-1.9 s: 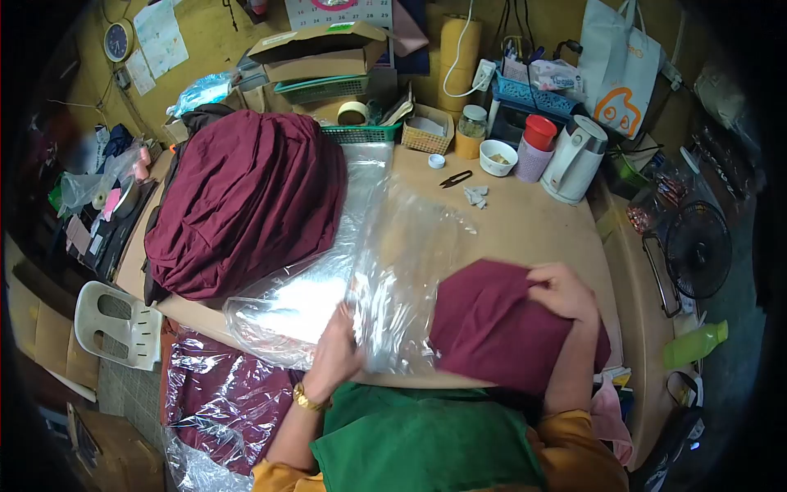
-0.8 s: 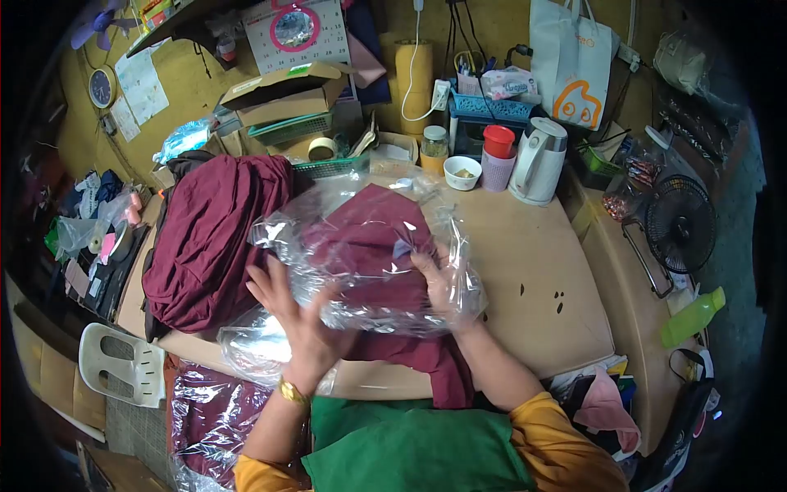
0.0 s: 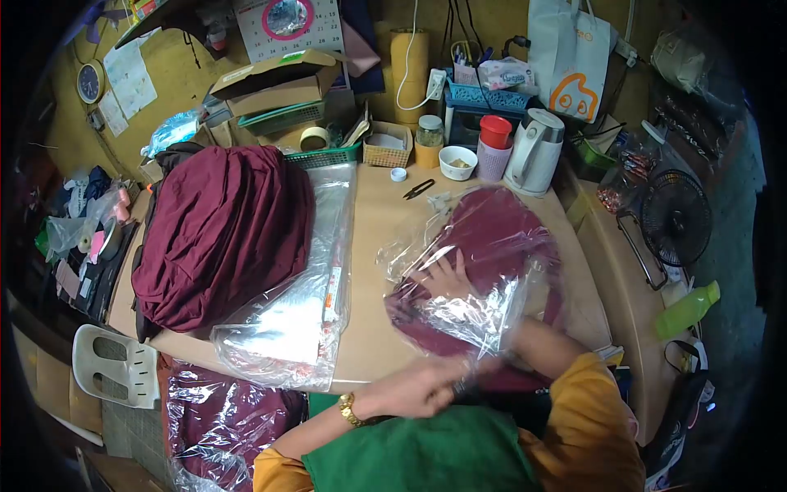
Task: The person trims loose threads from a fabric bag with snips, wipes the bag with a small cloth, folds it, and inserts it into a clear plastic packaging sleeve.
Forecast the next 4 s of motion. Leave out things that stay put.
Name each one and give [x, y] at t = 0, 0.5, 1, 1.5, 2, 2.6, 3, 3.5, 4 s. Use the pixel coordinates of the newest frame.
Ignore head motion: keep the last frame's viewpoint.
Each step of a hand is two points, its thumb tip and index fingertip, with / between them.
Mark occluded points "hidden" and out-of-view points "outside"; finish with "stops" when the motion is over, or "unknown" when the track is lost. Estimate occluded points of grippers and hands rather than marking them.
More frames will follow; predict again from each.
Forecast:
maroon fabric bag: [477, 271] [482, 261] [466, 290] [443, 294] [448, 303] [435, 269] [438, 282] [428, 295] [433, 293]
clear plastic sleeve: [473, 277] [486, 274] [472, 306] [467, 307] [471, 314] [455, 291] [457, 300] [459, 305] [469, 303]
left hand: [441, 388]/[485, 355] [449, 355]/[461, 339] [392, 325]/[351, 280] [384, 329]/[348, 292] [376, 325]/[354, 290] [434, 368]/[450, 356] [445, 390]/[456, 374] [380, 300]/[364, 310] [378, 305]/[370, 314]
right hand: [418, 299]/[414, 266] [408, 273]/[411, 243] [411, 325]/[404, 309] [431, 256]/[438, 225] [448, 257]/[453, 229] [369, 313]/[351, 284] [385, 325]/[366, 302] [428, 256]/[437, 222] [515, 353]/[497, 331]

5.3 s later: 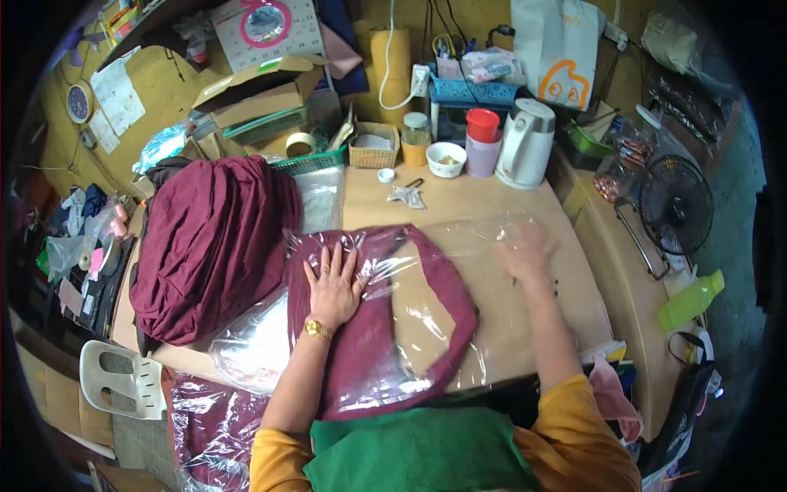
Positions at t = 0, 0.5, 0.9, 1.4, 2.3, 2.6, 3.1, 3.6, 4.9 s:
maroon fabric bag: [357, 320] [338, 310] [350, 312] [354, 304] [372, 314] [357, 303] [356, 319] [356, 320] [364, 313]
clear plastic sleeve: [418, 314] [394, 313] [413, 311] [408, 308] [435, 316] [426, 305] [422, 313] [408, 312] [429, 286]
left hand: [366, 277]/[352, 249] [463, 261]/[456, 244] [541, 313]/[547, 294] [376, 316]/[354, 279] [342, 229]/[344, 239] [309, 224]/[300, 225] [349, 256]/[327, 231] [346, 259]/[322, 235] [324, 247]/[302, 228]
right hand: [497, 248]/[511, 226] [482, 254]/[473, 251] [366, 282]/[368, 268] [356, 285]/[363, 251] [533, 300]/[517, 287] [548, 299]/[546, 299] [502, 257]/[499, 244] [530, 311]/[526, 297] [544, 155]/[538, 159]

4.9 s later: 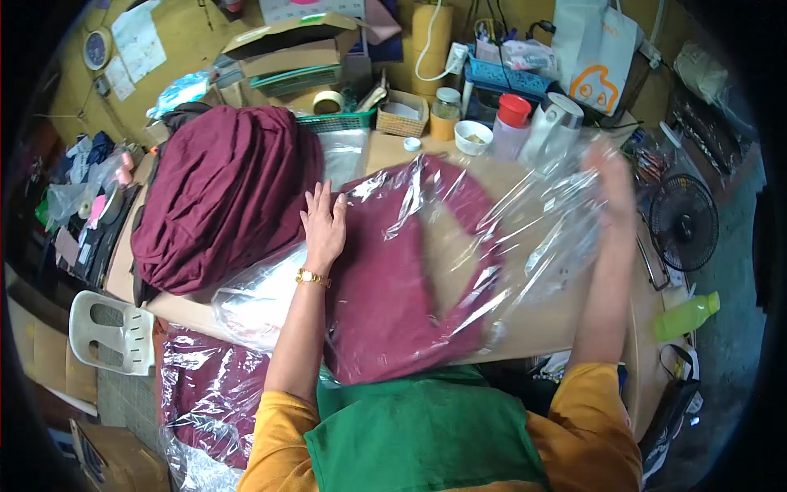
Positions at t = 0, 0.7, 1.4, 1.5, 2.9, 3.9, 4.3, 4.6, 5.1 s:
maroon fabric bag: [384, 273] [307, 269] [335, 303] [336, 303] [331, 316] [333, 292] [329, 292] stops
clear plastic sleeve: [455, 252] [397, 234] [379, 284] [377, 285] [373, 296] [368, 298] [366, 298] stops
left hand: [348, 203]/[327, 182] [262, 293]/[225, 259] [267, 219]/[262, 223] [264, 228]/[255, 232] [200, 204]/[207, 201] [400, 285]/[406, 280] [392, 271]/[401, 244] [392, 273]/[388, 269] [383, 287]/[379, 298]
right hand: [580, 145]/[574, 148] [583, 66]/[579, 63] [507, 237]/[511, 242] [508, 242]/[513, 242] [546, 205]/[539, 208] [409, 239]/[406, 228] [389, 250]/[389, 238] [401, 249]/[400, 233] [414, 264]/[417, 247]

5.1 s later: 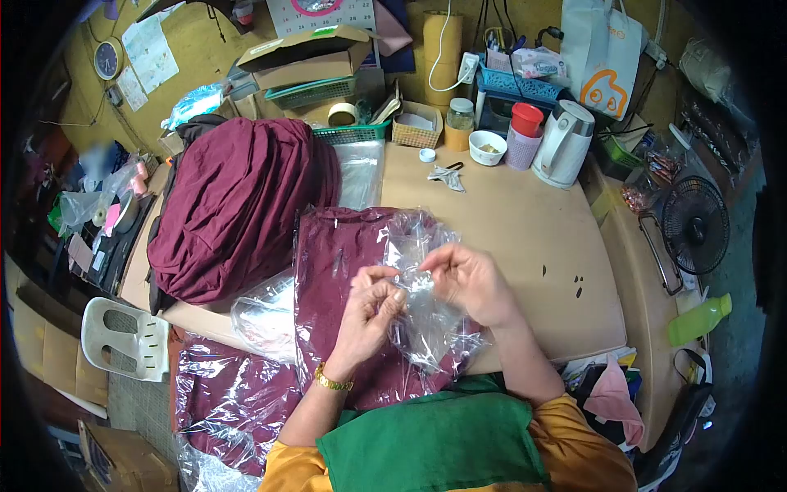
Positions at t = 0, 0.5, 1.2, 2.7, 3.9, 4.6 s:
maroon fabric bag: [347, 301] [342, 305] [344, 303] [344, 298] [350, 297] [373, 287]
clear plastic sleeve: [384, 305] [376, 308] [378, 306] [377, 303] [387, 303] [401, 291]
left hand: [403, 298]/[399, 309] [429, 301]/[416, 271] [421, 293]/[420, 289] [423, 308]/[414, 295] [441, 285]/[428, 284] [393, 280]/[375, 251]
right hand: [434, 276]/[436, 259] [425, 274]/[419, 282] [433, 297]/[433, 289] [435, 297]/[429, 292] [465, 261]/[466, 261] [470, 296]/[467, 279]

